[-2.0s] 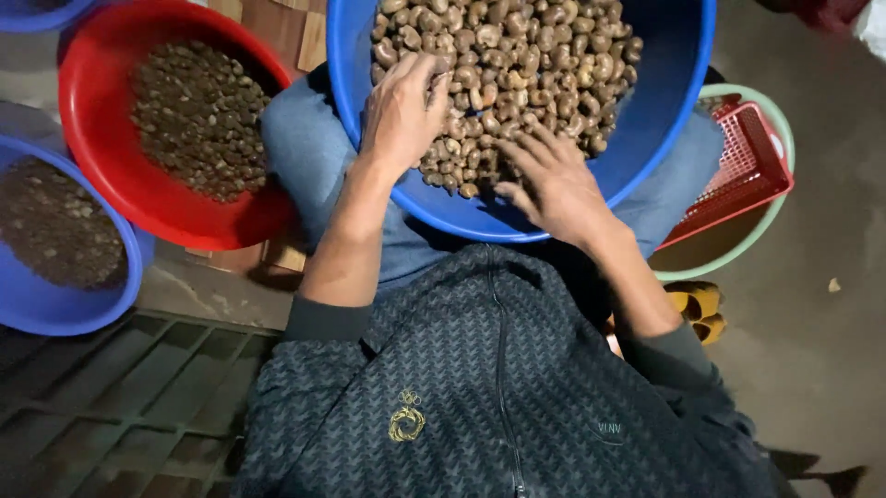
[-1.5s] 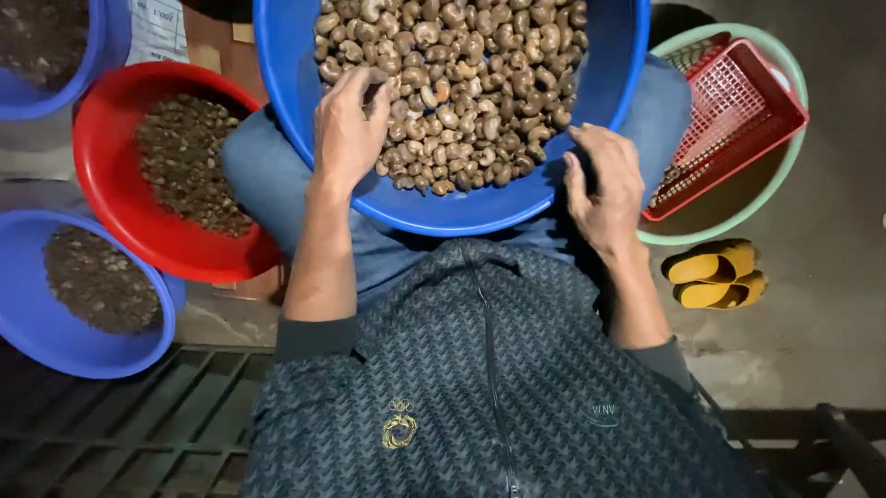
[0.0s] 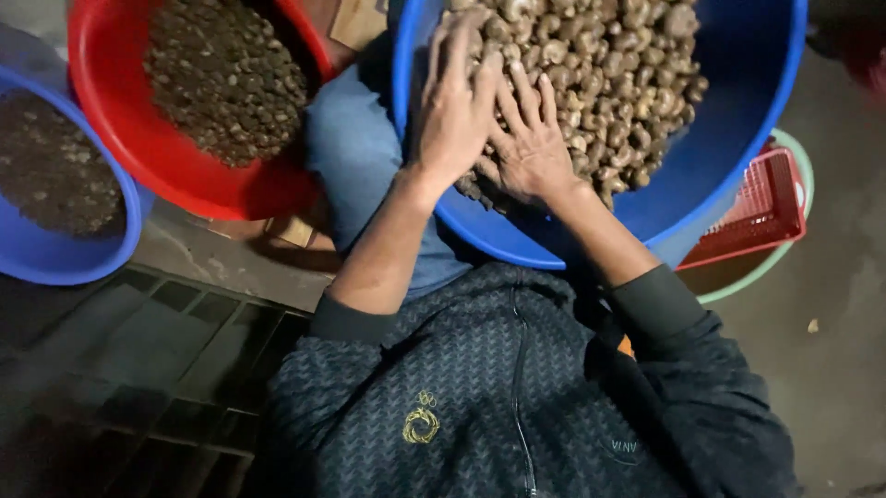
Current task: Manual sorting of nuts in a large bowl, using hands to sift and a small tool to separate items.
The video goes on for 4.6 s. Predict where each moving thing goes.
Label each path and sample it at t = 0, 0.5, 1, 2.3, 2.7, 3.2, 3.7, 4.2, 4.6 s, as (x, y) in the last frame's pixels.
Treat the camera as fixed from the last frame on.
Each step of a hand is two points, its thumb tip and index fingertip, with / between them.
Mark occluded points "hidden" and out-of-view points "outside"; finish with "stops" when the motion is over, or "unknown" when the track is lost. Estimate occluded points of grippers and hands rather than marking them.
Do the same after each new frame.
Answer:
pile of light brown cashew nuts: (574, 90) (563, 120) (566, 130) (549, 103) (553, 97) (559, 106) (555, 110) (563, 96) (558, 84)
left hand: (492, 62)/(483, 14) (489, 67)/(476, 29) (484, 76)/(478, 50) (487, 83)/(517, 56) (512, 60)/(520, 38) unknown
right hand: (472, 152)/(473, 94) (535, 208)/(542, 149) (533, 197)/(528, 139) (569, 80)/(571, 42) (568, 36)/(582, 6) (640, 78)/(648, 52) (637, 73)/(628, 78) (652, 108)/(648, 78) (717, 190)/(726, 167)

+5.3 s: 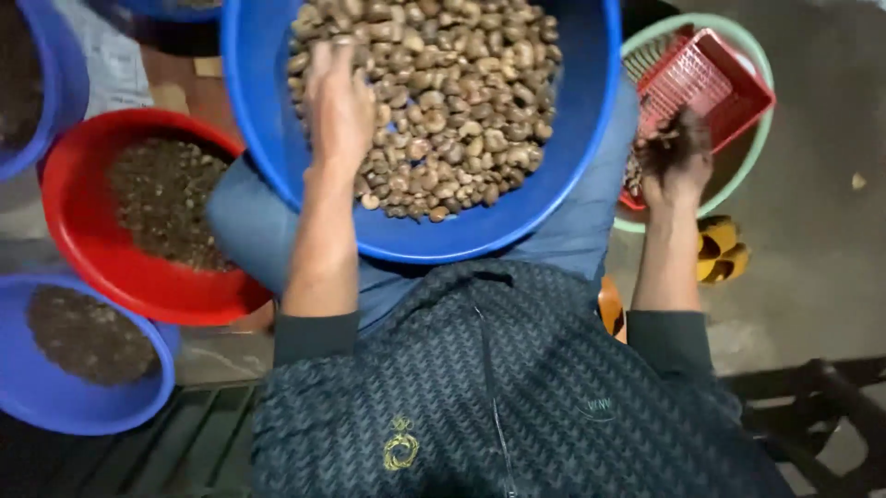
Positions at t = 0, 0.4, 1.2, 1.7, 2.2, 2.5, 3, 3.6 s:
left hand: (357, 74)/(362, 48) (396, 80)/(394, 59) (422, 160)/(441, 124) (407, 141)/(404, 131) (404, 139)/(405, 127) (407, 135)/(408, 116) (404, 137)/(401, 124) (405, 137)/(402, 123)
right hand: (688, 111)/(681, 116) (640, 167)/(630, 159) (688, 123)/(694, 108) (510, 70)/(503, 35) (481, 146)/(445, 92) (470, 143)/(449, 96) (399, 67)/(405, 11) (464, 178)/(458, 123)

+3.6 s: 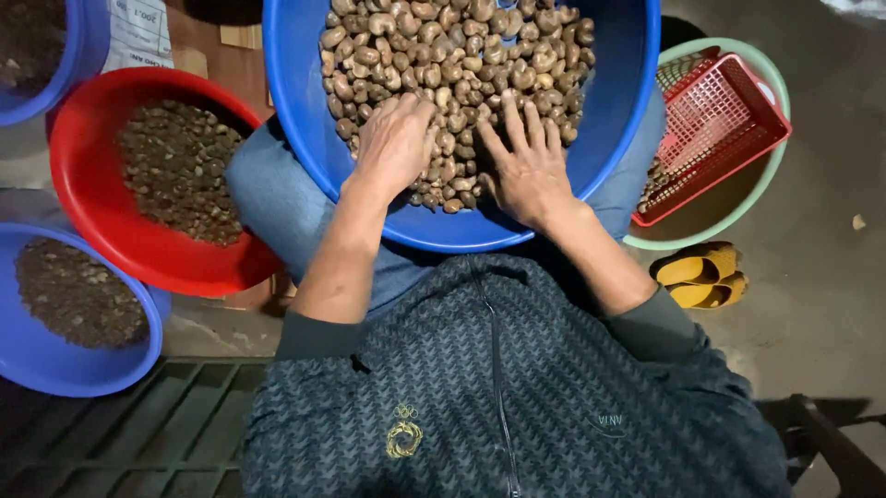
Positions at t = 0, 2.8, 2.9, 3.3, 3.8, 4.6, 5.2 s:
small dark flat knife: hidden hidden hidden hidden hidden (379, 131) (367, 96)
pile of light brown cashew nuts: (457, 86) (444, 59) stops
left hand: (429, 127)/(427, 113) (444, 124)/(442, 115) (443, 125)/(441, 117) (447, 130)/(438, 123) (448, 124)/(450, 114) (415, 112)/(426, 95) (408, 85)/(414, 91)

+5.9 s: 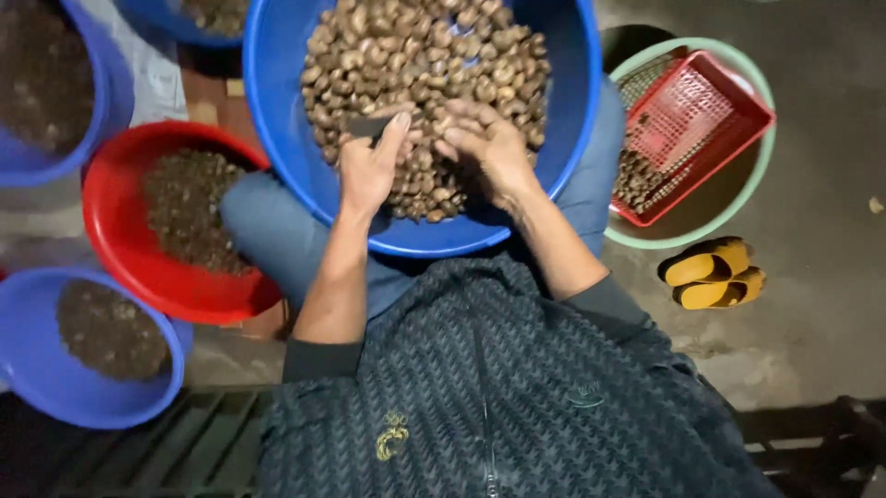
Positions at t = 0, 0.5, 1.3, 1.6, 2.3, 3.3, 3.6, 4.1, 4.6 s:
small dark flat knife: (374, 126) (387, 136) (384, 134) (385, 139) (391, 157) (337, 119) (332, 120) (365, 123) (359, 124)
left hand: (406, 118)/(411, 122) (418, 130)/(419, 128) (423, 131)/(426, 127) (419, 130)/(411, 132) (414, 147)/(423, 137) (365, 113)/(372, 104) (364, 119)/(367, 105) (404, 111)/(405, 106) (398, 116)/(405, 108)
right hand: (450, 134)/(452, 107) (429, 139)/(444, 113) (429, 143)/(440, 123) (424, 148)/(438, 124) (441, 167)/(427, 168) (558, 91)/(557, 69) (439, 109)/(426, 87) (419, 121)/(417, 90) (421, 119)/(409, 95)

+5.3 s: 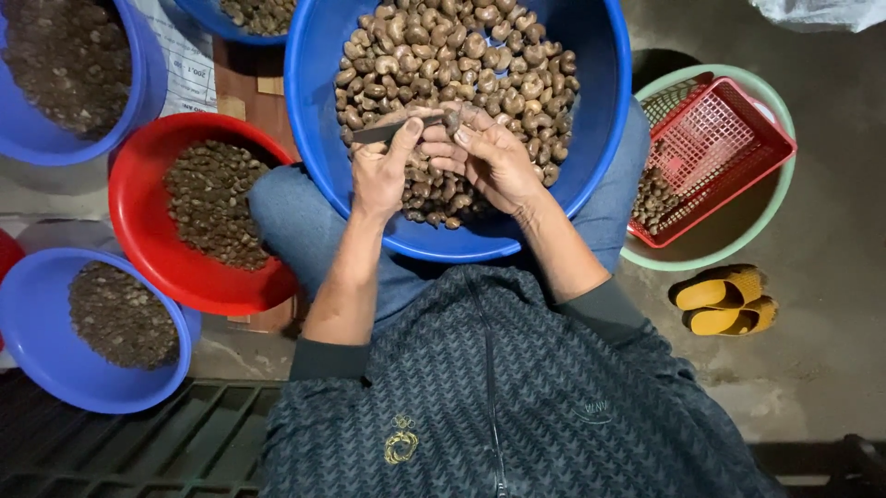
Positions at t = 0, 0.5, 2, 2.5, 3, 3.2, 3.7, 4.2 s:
small dark flat knife: (386, 131) (398, 136) (367, 134) (366, 132) (370, 139) (374, 139) (369, 139) (359, 136)
left hand: (420, 126)/(431, 115) (440, 130)/(446, 124) (401, 113)/(411, 113) (393, 117)/(399, 109) (407, 115)/(416, 105) (408, 119)/(415, 109) (402, 114)/(414, 105) (393, 112)/(405, 105)
right hand: (461, 133)/(445, 104) (453, 141)/(459, 113) (465, 130)/(470, 112) (433, 133)/(440, 120) (437, 118)/(425, 102) stops

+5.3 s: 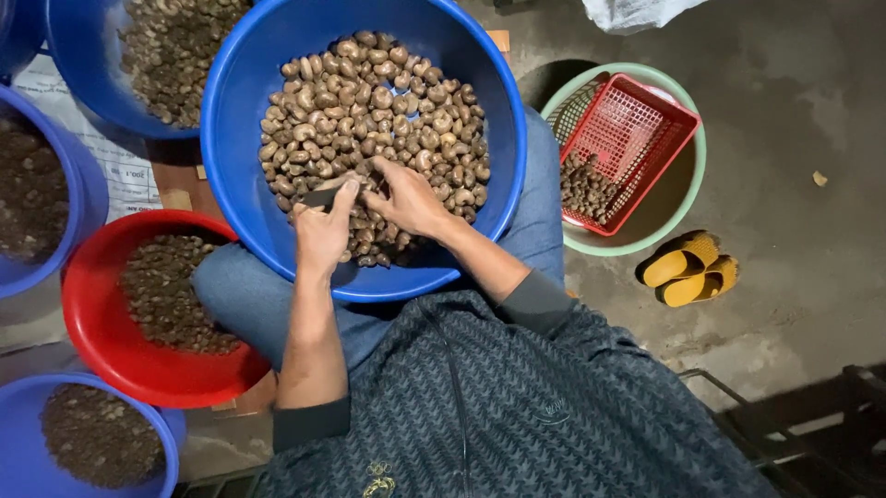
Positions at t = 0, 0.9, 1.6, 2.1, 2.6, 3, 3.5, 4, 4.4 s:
small dark flat knife: (325, 198) (296, 196) (303, 195) (314, 196) (314, 196) (313, 195) (312, 198) (315, 197) (301, 197)
left hand: (349, 180)/(350, 178) (323, 182)/(327, 177) (334, 184)/(339, 183) (333, 181)/(343, 182) (337, 182)/(346, 189) (333, 179)/(348, 191) (341, 175)/(339, 177) (342, 181)/(345, 177) (325, 182)/(330, 177)
right hand: (364, 200)/(376, 183) (495, 161)/(514, 140) (538, 127)/(549, 111) (377, 187)/(373, 178) (374, 189)/(369, 186) (373, 186)/(372, 186) (360, 190)/(364, 182) (357, 173)/(346, 164) (355, 182)/(343, 162)

